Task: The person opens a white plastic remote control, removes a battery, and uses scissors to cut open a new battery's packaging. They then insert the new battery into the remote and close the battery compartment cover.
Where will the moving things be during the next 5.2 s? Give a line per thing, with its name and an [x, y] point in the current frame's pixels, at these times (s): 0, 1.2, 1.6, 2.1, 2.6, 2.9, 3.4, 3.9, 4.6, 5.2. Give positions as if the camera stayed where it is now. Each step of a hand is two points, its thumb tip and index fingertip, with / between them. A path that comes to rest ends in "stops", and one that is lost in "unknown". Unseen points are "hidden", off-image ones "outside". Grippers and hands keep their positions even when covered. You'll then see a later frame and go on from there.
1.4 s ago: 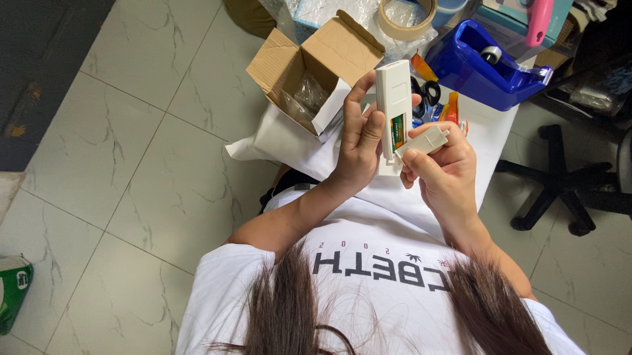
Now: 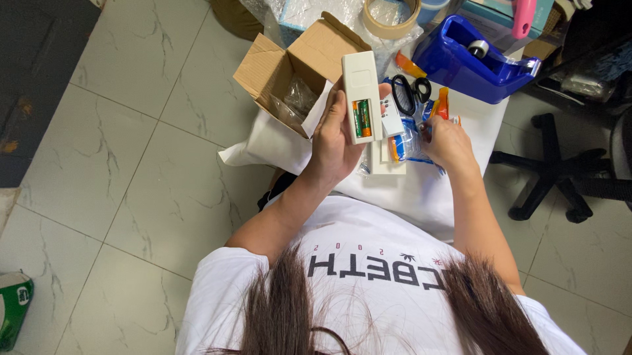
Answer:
white plastic remote control: [361, 98] [388, 115] [390, 115] [385, 115] [381, 116] [382, 115] [374, 115] [371, 122] stops
black-handled scissors: [415, 108] [539, 146] [534, 155] [516, 207] [503, 218] [500, 227] [487, 190] [481, 168] [461, 124] [453, 113]
green and orange battery: [357, 118] [383, 135] [385, 136] [379, 134] [376, 133] [377, 131] [375, 125] [377, 126] [388, 124] hidden
green and orange battery: [365, 117] [388, 135] [391, 136] [385, 135] [384, 132] [384, 130] [380, 125] hidden hidden hidden
left hand: [338, 94]/[360, 69] [367, 107]/[387, 87] [370, 110]/[387, 86] [360, 107]/[374, 85] [358, 109]/[374, 89] [358, 108]/[375, 90] [355, 109]/[361, 97] [356, 114]/[359, 107] [371, 121]/[354, 113] [374, 120]/[367, 94]
right hand: [423, 140]/[427, 128] [442, 153]/[495, 133] [433, 155]/[483, 138] [420, 172]/[467, 170] [423, 174]/[467, 179] [420, 175]/[464, 188] [414, 157]/[458, 161] [420, 146]/[458, 149] [409, 135]/[435, 124] [405, 130]/[428, 115]

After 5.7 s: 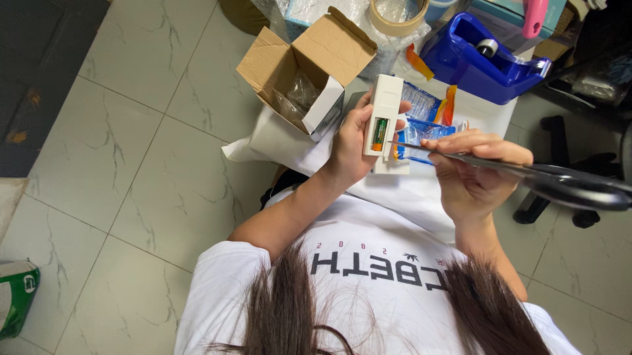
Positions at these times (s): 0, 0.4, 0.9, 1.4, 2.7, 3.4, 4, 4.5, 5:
white plastic remote control: [383, 115] [384, 114] [389, 117] [393, 122] [390, 126] [378, 115] [380, 108] [390, 102] [384, 111]
black-handled scissors: [513, 170] [503, 175] [486, 195] [488, 183] [460, 96] [429, 109] [423, 99] stops
green and orange battery: [380, 135] [378, 136] [385, 140] [386, 143] [382, 143] [375, 135] hidden hidden [412, 127]
left hand: [367, 107]/[388, 88] [367, 106]/[382, 75] [375, 112]/[385, 81] [381, 113]/[388, 86] [378, 112]/[382, 97] [364, 104]/[382, 88] [389, 104]/[367, 68] [399, 117]/[384, 75] [357, 100]/[399, 86]
right hand: [432, 154]/[483, 146] [425, 160]/[473, 153] [424, 149]/[467, 161] [421, 147]/[467, 153] [436, 108]/[447, 90] [423, 124]/[432, 125] [412, 120]/[404, 112] [401, 118]/[382, 113] [407, 136]/[400, 114]

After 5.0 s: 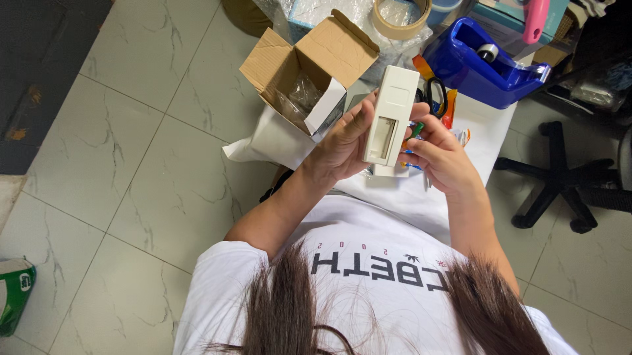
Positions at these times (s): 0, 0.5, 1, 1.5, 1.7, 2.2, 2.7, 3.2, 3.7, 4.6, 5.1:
green and orange battery: [416, 132] [423, 134] [421, 142] [422, 134] [428, 125] [425, 131] [423, 139] [416, 136] [415, 136] [422, 142] [416, 145]
left hand: [364, 104]/[405, 90] [360, 108]/[400, 91] [352, 104]/[393, 85] [359, 107]/[385, 79] [358, 105]/[382, 77] [359, 105]/[384, 78] [360, 107]/[385, 80] stops
right hand: [410, 141]/[404, 118] [435, 134]/[415, 126] [427, 149]/[418, 119] [423, 145]/[439, 121] [433, 130]/[430, 102] [436, 134]/[411, 105] [431, 144]/[405, 108] [427, 144]/[427, 123] [428, 142]/[424, 129] [435, 144]/[429, 120] [428, 146]/[437, 121]

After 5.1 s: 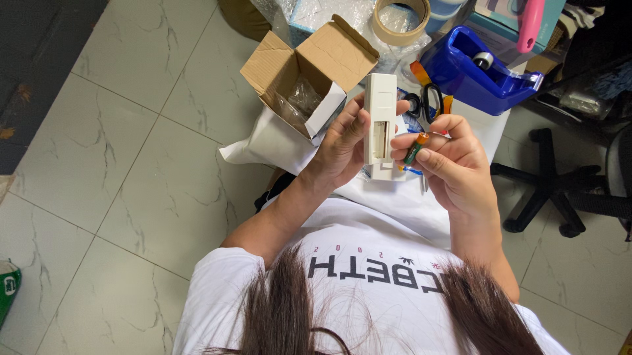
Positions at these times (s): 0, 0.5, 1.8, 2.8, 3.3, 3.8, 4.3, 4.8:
white plastic remote control: [381, 118] [382, 120] [387, 125] [377, 119] [371, 118] stops
green and orange battery: [415, 150] [416, 140] [411, 144] [409, 133] [404, 137] [391, 139] [383, 133] [376, 137]
left hand: [362, 113]/[386, 89] [362, 115]/[388, 89] [369, 118]/[393, 93] [368, 119]/[374, 86] [372, 127]/[351, 80] [369, 125]/[346, 79] [377, 144]/[356, 86] [369, 134]/[353, 85]
right hand: [426, 151]/[435, 127] [416, 151]/[444, 105] [400, 155]/[436, 136] [408, 142]/[425, 144] [405, 143]/[422, 145] [393, 148]/[406, 149] [380, 140]/[395, 144] [373, 149]/[383, 148]

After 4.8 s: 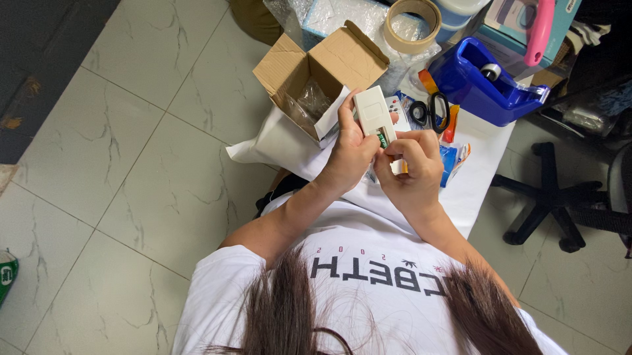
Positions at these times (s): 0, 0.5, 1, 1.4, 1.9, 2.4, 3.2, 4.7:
white plastic remote control: [376, 121] [374, 122] [378, 124] [379, 121] [383, 120] [382, 117] [385, 115] [360, 87]
green and orange battery: [383, 141] [380, 142] [381, 142] [383, 141] [385, 139] [384, 137] [386, 136] [365, 105]
left hand: [375, 137]/[361, 89] [373, 135]/[360, 88] [377, 139]/[367, 89] [379, 139]/[369, 86] [378, 137]/[372, 83] [377, 131]/[374, 79] [384, 126]/[380, 77] [350, 98]/[351, 51]
right hand: [379, 152]/[389, 151] [385, 164]/[384, 154] [379, 167]/[381, 158] [381, 167]/[381, 156] [384, 156]/[392, 149] [381, 148]/[405, 137] [405, 142]/[408, 133] [365, 158]/[374, 152]

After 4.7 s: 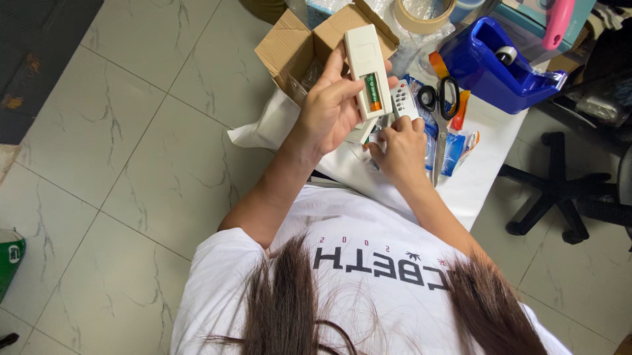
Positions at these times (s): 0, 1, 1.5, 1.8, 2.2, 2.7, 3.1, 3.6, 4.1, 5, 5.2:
white plastic remote control: [368, 72] [390, 96] [404, 120] [414, 138] [415, 127] [416, 124] [407, 120] stops
green and orange battery: hidden [421, 137] [408, 135] [403, 145] [402, 141] [408, 145] [415, 139] [425, 137] [418, 136] [400, 142] [400, 137]
green and orange battery: [373, 92] [379, 118] [391, 137] [395, 155] [400, 153] [406, 156] [401, 141] [393, 139] [396, 141] stops
left hand: [358, 84]/[359, 33] [375, 94]/[391, 61] [386, 106]/[410, 86] [397, 118]/[425, 104] [394, 118]/[419, 95] [400, 128]/[412, 87] [395, 124]/[403, 83] [382, 118]/[400, 82] [384, 119]/[401, 85] [386, 113]/[407, 92] [384, 111]/[408, 92]
right hand: [370, 148]/[380, 142] [428, 150]/[432, 140] [420, 142]/[425, 128] [420, 146]/[414, 131] [424, 143]/[437, 130] [410, 148]/[427, 127] [432, 138]/[438, 126] [444, 129]/[438, 107] [434, 136]/[441, 111] [418, 147]/[410, 122] [416, 140]/[416, 118]

